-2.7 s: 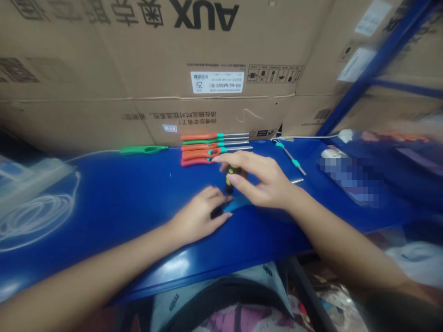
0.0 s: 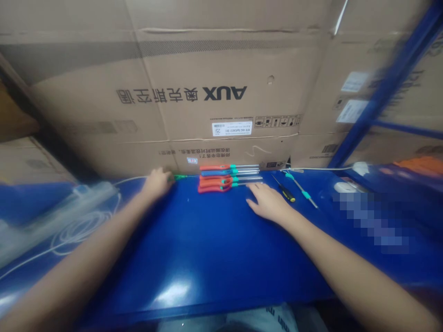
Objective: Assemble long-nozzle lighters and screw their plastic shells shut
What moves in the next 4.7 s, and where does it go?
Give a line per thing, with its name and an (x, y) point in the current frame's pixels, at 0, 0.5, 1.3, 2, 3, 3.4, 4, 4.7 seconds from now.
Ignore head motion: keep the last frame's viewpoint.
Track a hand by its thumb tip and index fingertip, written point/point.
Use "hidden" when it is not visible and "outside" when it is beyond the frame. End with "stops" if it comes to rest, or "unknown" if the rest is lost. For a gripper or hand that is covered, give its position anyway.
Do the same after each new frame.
green lighter shell half (cover): (176, 176) (218, 196) (216, 215) (216, 213) (221, 214) stops
green lighter shell half (base): (176, 178) (219, 199) (218, 220) (227, 234) (227, 229) (226, 229) stops
metal nozzle tube with teal collar and wires: (302, 189) (302, 189) (302, 189) (302, 189) (297, 176) (257, 174) (244, 208) (247, 201)
left hand: (174, 182)/(172, 182) (211, 204)/(211, 206) (217, 226)/(219, 208) (215, 220)/(217, 205) (205, 228)/(224, 218) (210, 219)/(220, 204) (221, 226)/(222, 213) (214, 231)/(215, 222)
right hand: (249, 199)/(246, 186) (233, 208)/(230, 191) (238, 223)/(241, 224) (238, 225)/(246, 226) (294, 179)/(298, 179) (258, 176)/(263, 179) (243, 210)/(245, 212) (249, 204)/(241, 200)

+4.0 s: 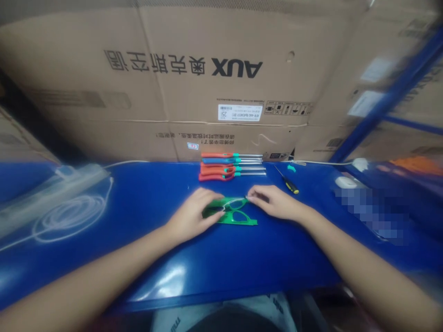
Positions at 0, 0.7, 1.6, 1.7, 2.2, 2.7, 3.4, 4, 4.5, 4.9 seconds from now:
green lighter shell half (base): (230, 218) (228, 216) (220, 220) (220, 220) (220, 221) (219, 222) (226, 219) (239, 219) (245, 220) (244, 219)
metal nozzle tube with teal collar and wires: (249, 197) (254, 190) (242, 214) (241, 215) (240, 215) (237, 217) (238, 214) (250, 214) (252, 216) (253, 217)
left hand: (224, 215)/(226, 202) (216, 220)/(217, 211) (228, 221)/(235, 214) (228, 221)/(235, 214) (228, 220)/(233, 215) (231, 222)/(233, 220) (234, 222)/(241, 220) (243, 223)/(242, 222) (242, 216)/(247, 221) (242, 219)/(249, 219)
right hand: (248, 199)/(248, 202) (255, 193)/(247, 190) (241, 222)/(239, 216) (241, 221)/(240, 215) (244, 221)/(238, 215) (243, 220)/(238, 216) (242, 216)/(241, 217) (252, 213)/(255, 219) (257, 217)/(260, 219) (260, 219)/(261, 219)

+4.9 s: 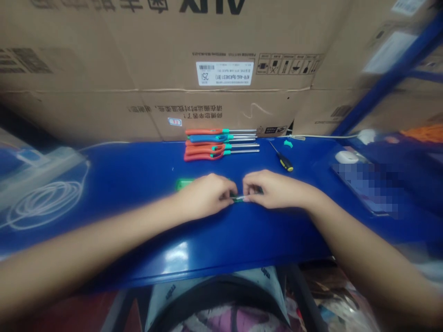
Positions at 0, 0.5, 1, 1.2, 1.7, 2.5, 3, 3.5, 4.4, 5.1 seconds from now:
green lighter shell half (base): (232, 199) (233, 198) (235, 196) (233, 196) (233, 196) (235, 196) hidden hidden (203, 193) (203, 194)
metal nozzle tube with teal collar and wires: (239, 197) (243, 196) (241, 192) (240, 190) (240, 189) (242, 194) (240, 194) (242, 195) (230, 195) (221, 199)
left hand: (229, 200)/(236, 199) (233, 200)/(238, 199) (234, 194)/(238, 194) (234, 192)/(236, 191) (234, 192)/(236, 193) (236, 196)/(240, 197) (235, 197)/(232, 202) (240, 197)/(234, 200) (196, 198)/(205, 187) (200, 200)/(209, 186)
right hand: (247, 199)/(249, 199) (253, 196)/(253, 198) (248, 193)/(249, 193) (246, 191)/(248, 192) (246, 190)/(248, 192) (249, 193)/(250, 195) (245, 193)/(249, 199) (245, 197)/(246, 198) (235, 198)/(237, 196) (225, 203)/(224, 202)

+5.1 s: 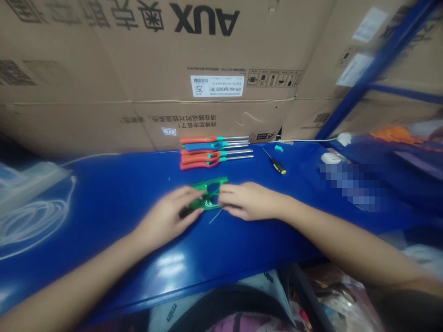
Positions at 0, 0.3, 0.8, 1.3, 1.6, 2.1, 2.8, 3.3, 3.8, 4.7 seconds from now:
left hand: (201, 209)/(208, 194) (201, 210)/(208, 200) (202, 211)/(211, 201) (201, 212)/(212, 199) (199, 211)/(213, 197) (202, 204)/(207, 201) (204, 210)/(204, 205) (204, 212)/(209, 204) (204, 218)/(216, 212) (202, 218)/(215, 213)

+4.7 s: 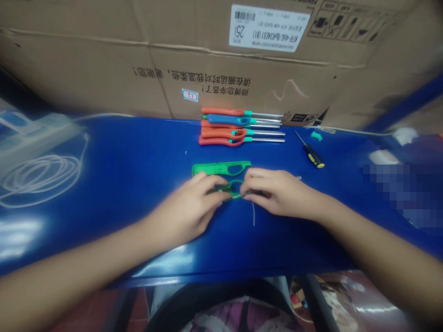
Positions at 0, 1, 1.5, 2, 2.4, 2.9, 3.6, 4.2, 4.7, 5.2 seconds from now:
metal nozzle tube with teal collar and wires: (244, 196) (246, 192) (251, 193) (255, 190) (255, 191) (255, 191) (254, 194) (283, 193) stops
left hand: (220, 202)/(235, 198) (221, 203)/(230, 195) (218, 201)/(228, 195) (217, 198)/(230, 195) (217, 198)/(230, 195) (217, 198)/(231, 195) (218, 196)/(232, 194) (216, 197)/(232, 192) stops
right hand: (248, 196)/(244, 198) (252, 194)/(250, 199) (254, 187)/(252, 193) (257, 187)/(250, 189) (257, 192)/(253, 195) (257, 192)/(247, 193) (252, 196)/(243, 196) (305, 132)/(295, 125) (312, 134)/(317, 125) (313, 137)/(313, 135)

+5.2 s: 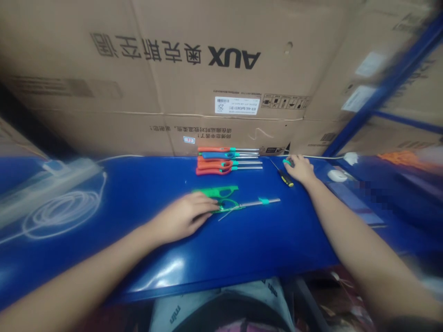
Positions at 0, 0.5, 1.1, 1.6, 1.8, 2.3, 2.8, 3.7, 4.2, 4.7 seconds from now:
green lighter shell half (base): (221, 206) (221, 207) (216, 211) (217, 213) (216, 215) (216, 217) (216, 217) (218, 217) (221, 214) (223, 214)
small teal plastic trigger: (288, 162) (279, 157) (240, 189) (232, 200) (226, 208) (227, 211) (225, 212) (225, 214) stops
left hand: (210, 215)/(223, 211) (210, 216)/(223, 212) (214, 217)/(223, 209) (215, 218)/(222, 210) (217, 220)/(222, 213) stops
right hand: (285, 163)/(286, 161) (278, 163)/(276, 163) (245, 189)/(248, 196) (240, 204)/(243, 205) (235, 213)/(236, 214) (237, 213)/(239, 215) (234, 216)/(238, 219) (235, 221)/(237, 221) (269, 167)/(265, 167) (283, 167)/(286, 168)

